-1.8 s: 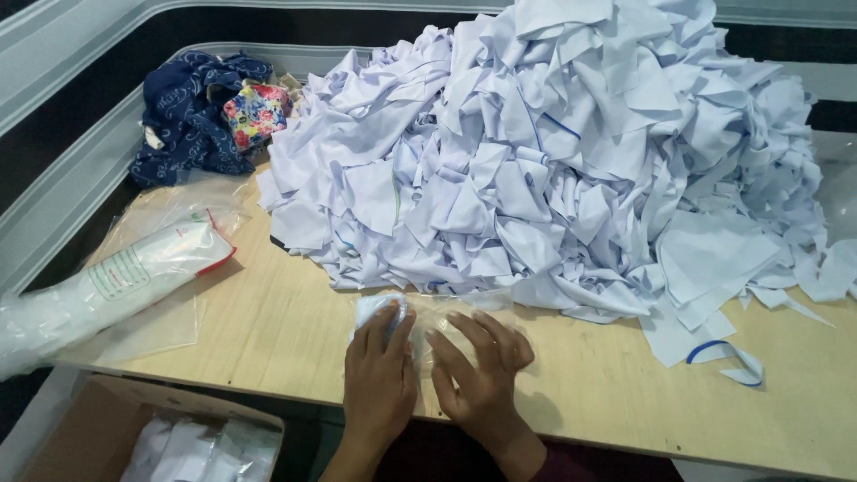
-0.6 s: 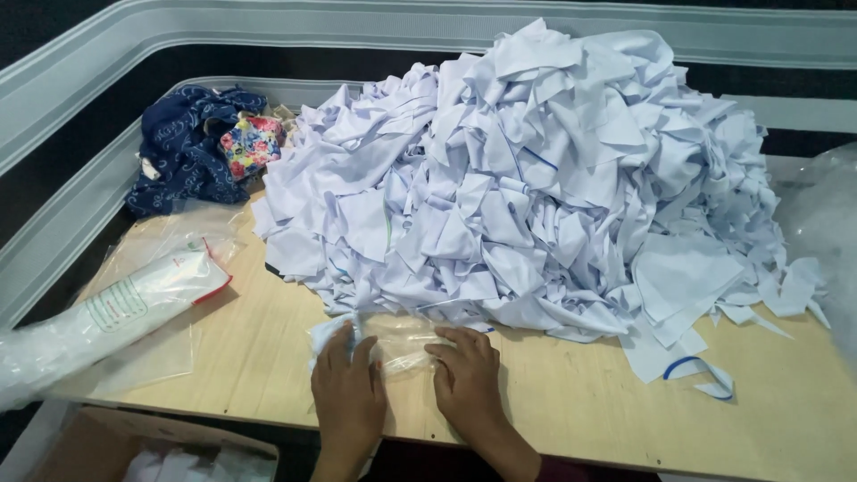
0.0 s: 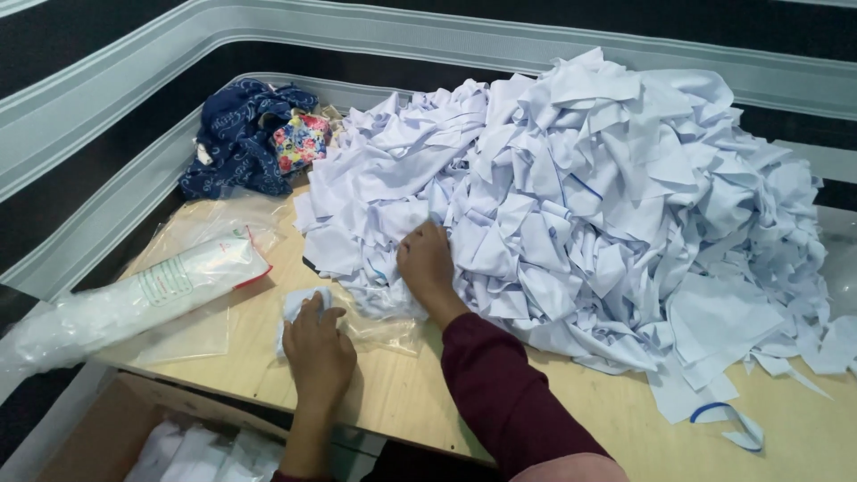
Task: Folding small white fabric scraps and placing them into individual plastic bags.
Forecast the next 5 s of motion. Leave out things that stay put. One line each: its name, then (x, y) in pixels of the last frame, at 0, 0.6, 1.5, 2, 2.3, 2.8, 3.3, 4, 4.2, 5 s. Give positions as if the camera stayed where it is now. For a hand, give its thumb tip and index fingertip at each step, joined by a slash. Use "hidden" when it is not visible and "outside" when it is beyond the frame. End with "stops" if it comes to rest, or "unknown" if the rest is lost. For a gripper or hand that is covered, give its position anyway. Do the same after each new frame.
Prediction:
white fabric scrap with green edge: (404, 224) (535, 318) (716, 370) (683, 364) (661, 361) (623, 354) (566, 381) (607, 393) stops
left hand: (336, 337)/(343, 312) (471, 326)/(466, 313) (477, 273)/(480, 228) (549, 350)/(552, 284) (495, 292)/(513, 283) (414, 304)/(436, 307) (469, 389)/(482, 354) (540, 339)/(521, 303) (504, 293)/(501, 281) (538, 341)/(544, 309)
right hand: (398, 247)/(403, 247) (622, 312)/(615, 303) outside unknown

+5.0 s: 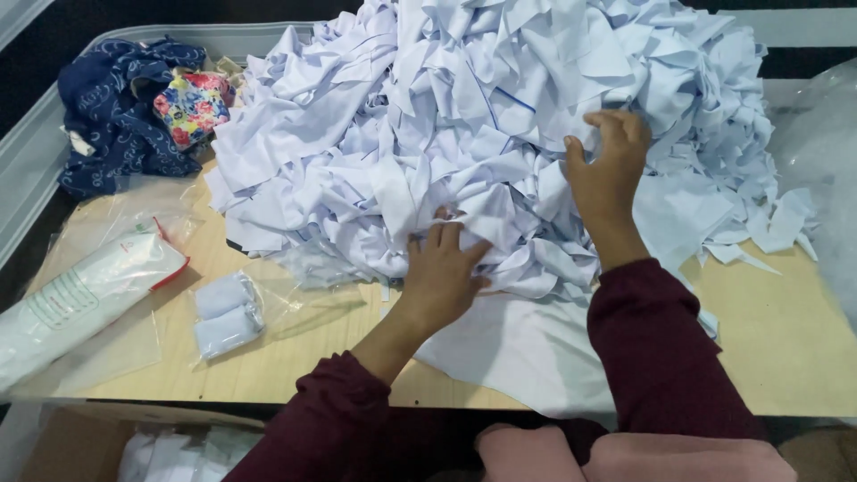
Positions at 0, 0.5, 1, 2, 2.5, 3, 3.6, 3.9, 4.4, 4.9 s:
white fabric scrap with green edge: (516, 348) (516, 348) (516, 348) (516, 348) (516, 348) (516, 348) (497, 351) (482, 352) (503, 409) (503, 409)
small pointed white fabric scrap: (587, 123) (706, 96) (492, 193) (456, 168) hidden hidden hidden hidden hidden hidden
white fabric scrap with blue edge: hidden hidden hidden (544, 186) (523, 169) (551, 276) (573, 362) (579, 369) (578, 361) (590, 367)
left hand: (485, 283)/(486, 248) (463, 219)/(451, 220) (493, 217)/(495, 201) (414, 221)/(400, 208) (496, 284)/(451, 232) (440, 156)/(410, 136) (466, 385)/(470, 350) (368, 362)/(350, 355) (512, 272)/(514, 254) (545, 387)/(545, 381)
right hand: (576, 139)/(588, 121) (806, 100)/(791, 87) (523, 177)/(519, 202) (543, 187)/(548, 179) (587, 128)/(570, 124) unknown

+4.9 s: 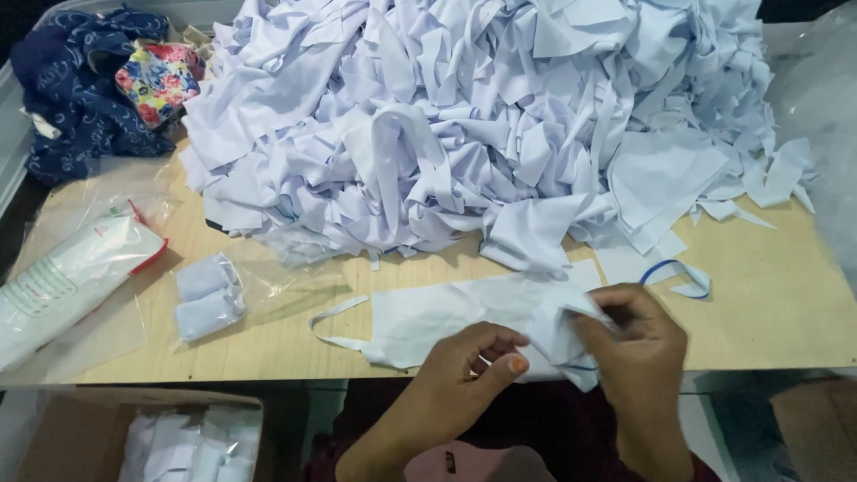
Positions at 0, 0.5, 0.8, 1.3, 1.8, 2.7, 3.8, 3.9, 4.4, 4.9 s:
white fabric scrap with blue edge: (569, 332) (479, 332) (477, 325) (492, 313) (456, 332) (466, 328) (456, 339) stops
left hand: (518, 354)/(521, 348) (391, 311)/(398, 329) (360, 304)/(373, 327) (283, 301)/(301, 307) (261, 324)/(281, 315) (287, 322)/(282, 313) (359, 346)/(367, 340) (422, 333)/(430, 320) (372, 353)/(380, 334) (372, 354)/(376, 334)
right hand: (571, 314)/(581, 306) (545, 312)/(547, 310) (559, 279)/(559, 276) (697, 298)/(705, 296) (627, 317)/(639, 313) (594, 327)/(592, 316) (551, 341)/(548, 326) (567, 342)/(562, 330) (584, 359)/(581, 341) (619, 329)/(615, 318)

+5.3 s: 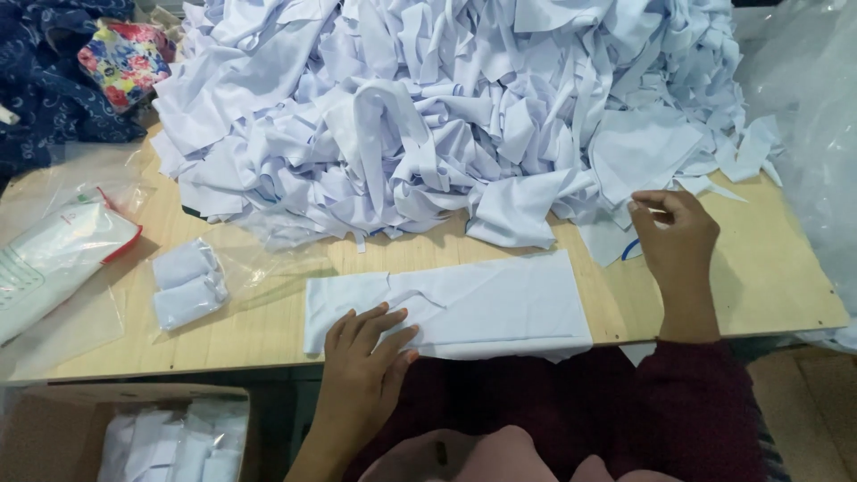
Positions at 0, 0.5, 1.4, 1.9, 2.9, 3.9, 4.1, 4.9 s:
crumpled white fabric scrap: (517, 210) (517, 210) (390, 252) (384, 102) (392, 88) stops
wide white fabric scrap: hidden hidden hidden (504, 212) hidden (447, 227) (423, 220) (483, 235)
left hand: (411, 352)/(413, 335) (409, 360)/(417, 342) (381, 222)/(391, 218) (409, 151)/(388, 106) (341, 69)/(343, 60) (423, 184)/(442, 183) (400, 182)/(423, 186) (326, 170)/(321, 164)
right hand: (634, 206)/(633, 198) (578, 167)/(589, 171) (492, 260)/(498, 256) (569, 199)/(570, 196) (522, 136)/(543, 121) (509, 241)/(499, 189) (465, 274)/(458, 214) (556, 234)/(552, 224)

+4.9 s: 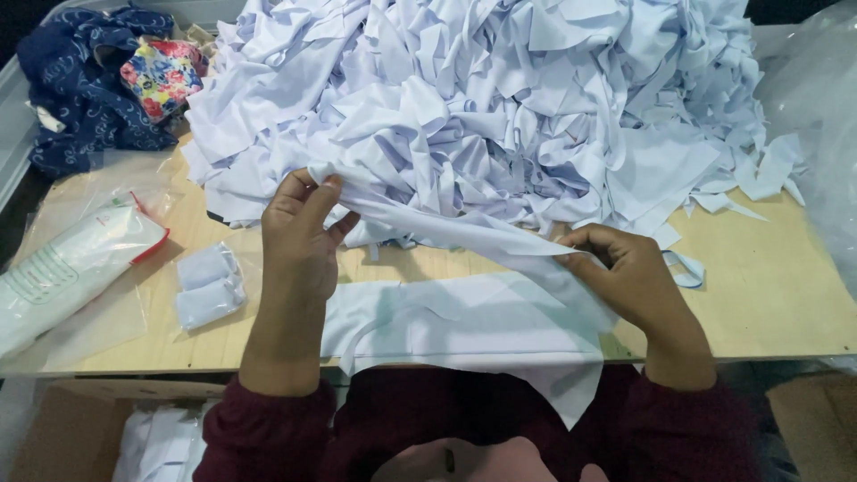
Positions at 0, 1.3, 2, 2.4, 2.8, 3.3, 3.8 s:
wide white fabric scrap: (489, 248) (378, 151) stops
long narrow white fabric strip: hidden (519, 236) (493, 295) (459, 311) (449, 313) stops
left hand: (337, 182)/(333, 176) (494, 218)/(495, 191) (354, 310)/(361, 296) (334, 335)/(330, 310) (330, 338)/(326, 317) (317, 326)/(312, 319) (318, 328)/(312, 327)
right hand: (561, 248)/(558, 238) (528, 229)/(509, 211) (655, 291)/(639, 297) (607, 297)/(585, 287) (507, 255)/(511, 249) (575, 305)/(587, 300) (591, 318)/(591, 309)

